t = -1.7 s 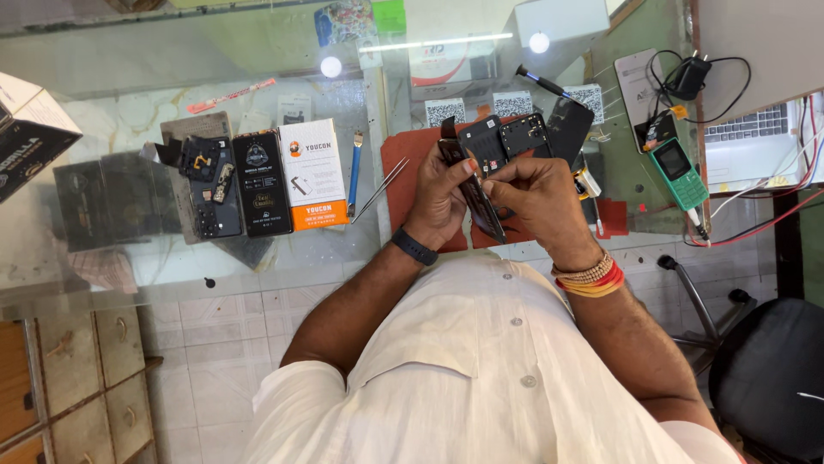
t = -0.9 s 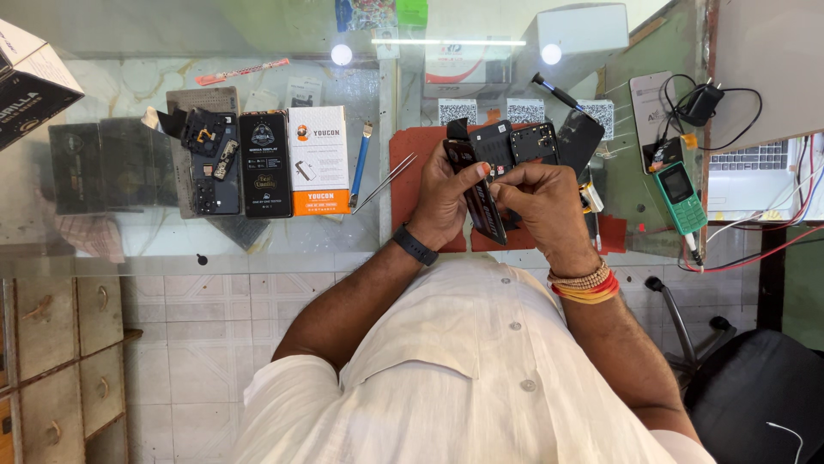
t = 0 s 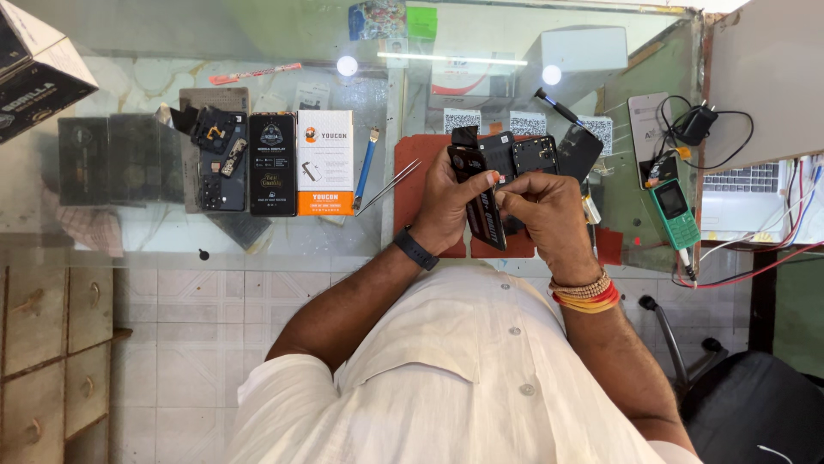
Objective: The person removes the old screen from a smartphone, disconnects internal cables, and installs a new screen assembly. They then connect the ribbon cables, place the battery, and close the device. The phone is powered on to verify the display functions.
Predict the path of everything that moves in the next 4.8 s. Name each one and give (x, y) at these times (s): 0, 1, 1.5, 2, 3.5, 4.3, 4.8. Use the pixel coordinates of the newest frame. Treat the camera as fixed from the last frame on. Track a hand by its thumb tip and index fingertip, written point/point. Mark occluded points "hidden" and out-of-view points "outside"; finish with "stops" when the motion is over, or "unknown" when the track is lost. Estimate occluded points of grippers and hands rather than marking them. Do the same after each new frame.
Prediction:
smartphone with new screen: (478, 196) (479, 221) (471, 218) (333, 217) (214, 238) (156, 246) (336, 196)
metal tweezers: (388, 187) (388, 187) (388, 187) (388, 187) (388, 187) (366, 162) (499, 229)
left hand: (490, 174)/(478, 155) (495, 211)/(467, 179) (494, 200)/(468, 177) (354, 212)/(343, 174) (166, 235)/(249, 221) (119, 251)/(210, 228) (292, 179)/(383, 195)
right hand: (501, 198)/(499, 197) (503, 225)/(503, 224) (498, 219)/(495, 218) (361, 233)/(359, 231) (254, 247)/(253, 234) (289, 207)/(296, 195) (472, 247)/(474, 244)

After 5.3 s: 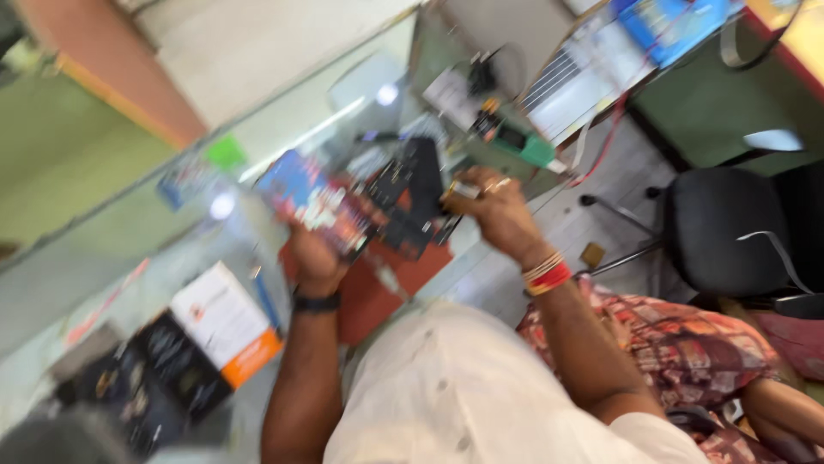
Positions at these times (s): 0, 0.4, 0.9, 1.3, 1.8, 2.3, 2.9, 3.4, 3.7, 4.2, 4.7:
smartphone with new screen: (314, 204) (283, 187) (255, 184) (263, 185) (248, 189) (223, 190) (250, 190) (265, 198) (268, 202) (279, 198) (257, 201)
yellow glue tube: (458, 196) (447, 195) (463, 167) (466, 153) (475, 152) stops
left hand: (271, 205)/(349, 180) (243, 200)/(311, 168) (215, 200)/(279, 167) (224, 202)/(289, 166) (211, 206)/(278, 168) (180, 209)/(256, 166) (201, 198)/(289, 169) (221, 213)/(305, 184) (227, 217)/(307, 186) (244, 208)/(313, 184) (224, 211)/(290, 184)
right hand: (469, 202)/(446, 194) (445, 193)/(428, 175) (448, 165)/(443, 139) (425, 167)/(434, 141) (383, 223)/(393, 180) (373, 226)/(385, 176) (358, 227)/(366, 179) (362, 230)/(373, 188) (376, 223)/(387, 191) (394, 211)/(400, 191) (220, 330)/(180, 305)

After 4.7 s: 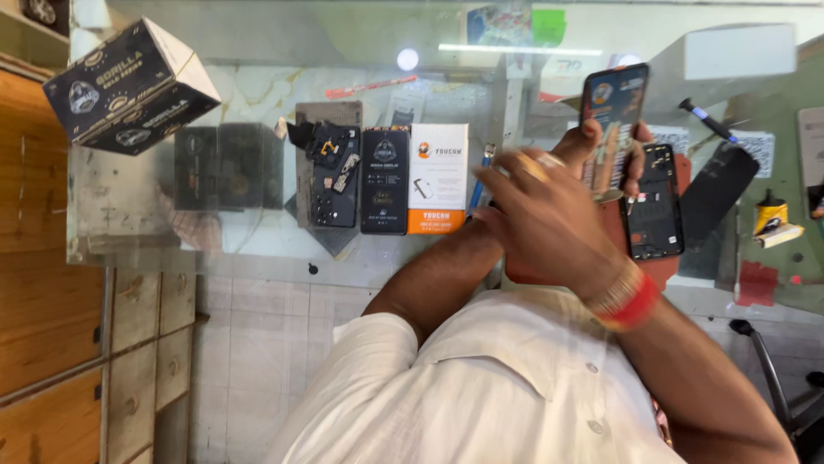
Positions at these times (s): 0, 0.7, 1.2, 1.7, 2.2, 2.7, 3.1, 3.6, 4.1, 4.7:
smartphone with new screen: (612, 131) (603, 127) (615, 143) (619, 146) (605, 138) (406, 204) (282, 287) (324, 283) (342, 284) (342, 278)
white and orange Youcon pack: (438, 179) (443, 183) (500, 189) (527, 184) (739, 202) (531, 219) (435, 187) (426, 180) stops
left hand: (585, 120)/(649, 138) (588, 104)/(652, 122) (597, 121)/(653, 140) (601, 128)/(665, 148) (578, 122)/(649, 136) (344, 205)/(461, 201) (216, 299)/(331, 266) (281, 274)/(360, 264) (303, 276)/(374, 258) (297, 264)/(373, 246)
right hand: (484, 220)/(484, 177) (449, 169)/(469, 135) (542, 246)/(531, 253) (576, 244)/(577, 260) (703, 279)/(722, 307) (538, 314)/(531, 315) (410, 288)/(402, 280) (416, 290)/(411, 273) (436, 243)/(451, 232) (432, 227)/(445, 217)

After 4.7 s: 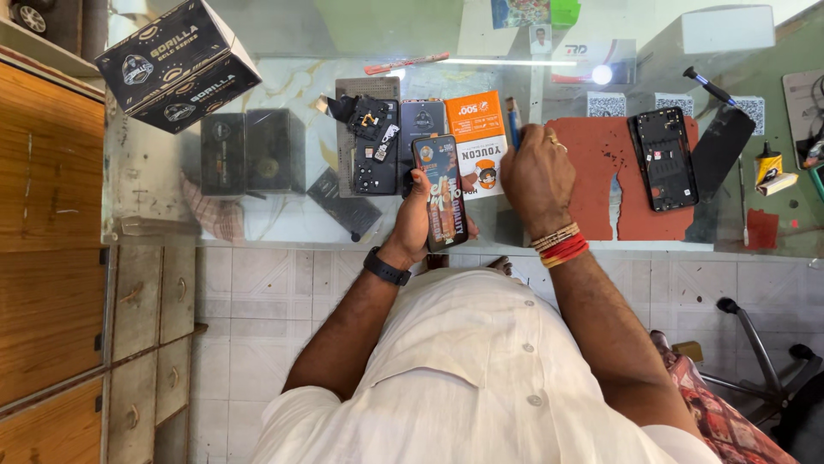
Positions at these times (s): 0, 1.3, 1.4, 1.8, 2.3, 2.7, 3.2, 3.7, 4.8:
smartphone with new screen: (440, 192) (719, 82) (720, 81) (692, 51) (674, 29) (681, 42) (684, 49) (685, 48) (679, 40)
blue pry tool: (515, 126) (463, 135) stops
left hand: (408, 174)/(462, 167) (682, 45)/(755, 93) (686, 47)/(756, 91) (653, 23)/(720, 64) (630, 5)/(705, 41) (639, 16)/(710, 55) (642, 26)/(712, 65) (644, 24)/(712, 65) (636, 15)/(710, 53)
right hand: (515, 147)/(526, 138) (745, 206)/(755, 205) (749, 203)/(759, 201) (733, 173)/(739, 170) (733, 149)/(739, 146) (741, 150)/(747, 149) (745, 155)/(753, 157) (747, 157)/(755, 159) (747, 148)/(765, 143)

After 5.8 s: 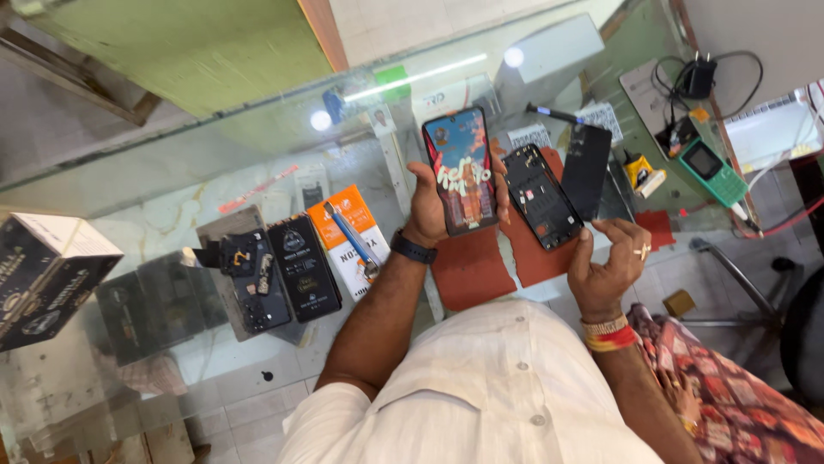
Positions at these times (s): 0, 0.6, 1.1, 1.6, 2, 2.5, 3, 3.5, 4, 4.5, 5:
left hand: (405, 167)/(501, 165) (415, 173)/(508, 176) (415, 171)/(510, 176) (412, 173)/(508, 173) (415, 173)/(508, 170) (413, 171)/(507, 176) (428, 171)/(515, 174) (400, 180)/(474, 165) (398, 171)/(479, 171) (395, 172)/(479, 173) (401, 175)/(485, 177)
right hand: (586, 229)/(597, 227) (597, 232)/(602, 230) (595, 230)/(595, 227) (585, 231)/(592, 241) (583, 232)/(596, 249) (587, 227)/(589, 231) (593, 236)/(595, 249) (582, 230)/(589, 237) (590, 230)/(599, 237) (589, 229)/(596, 236) (582, 230)/(590, 236)

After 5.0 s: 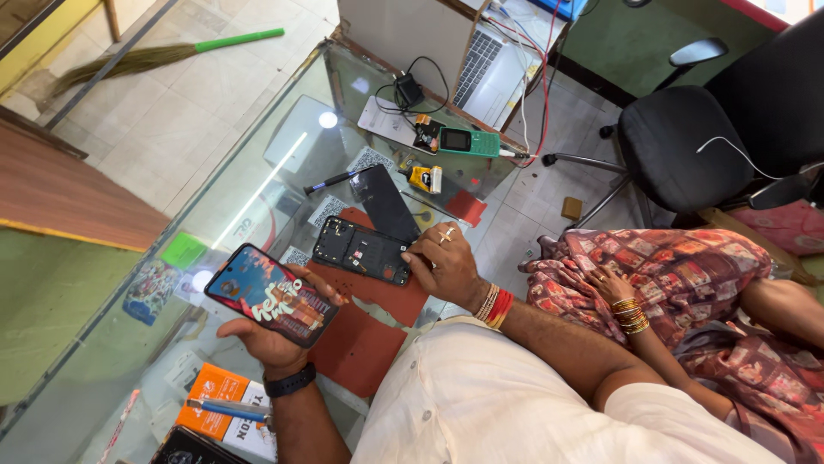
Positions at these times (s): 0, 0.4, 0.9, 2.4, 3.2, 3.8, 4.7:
smartphone with new screen: (272, 296) (272, 294) (276, 288) (274, 288) (271, 289) (275, 291) (289, 300)
left hand: (216, 336)/(303, 273) (216, 333)/(302, 269) (220, 317)/(307, 258) (215, 321)/(296, 253) (212, 319)/(301, 253) (219, 320)/(306, 258) (233, 325)/(320, 265)
right hand: (406, 255)/(413, 255) (405, 255)/(412, 255) (406, 252)/(413, 255) (411, 258)/(423, 261) (404, 256)/(413, 261) (399, 272)/(409, 274) (348, 331)/(378, 320)

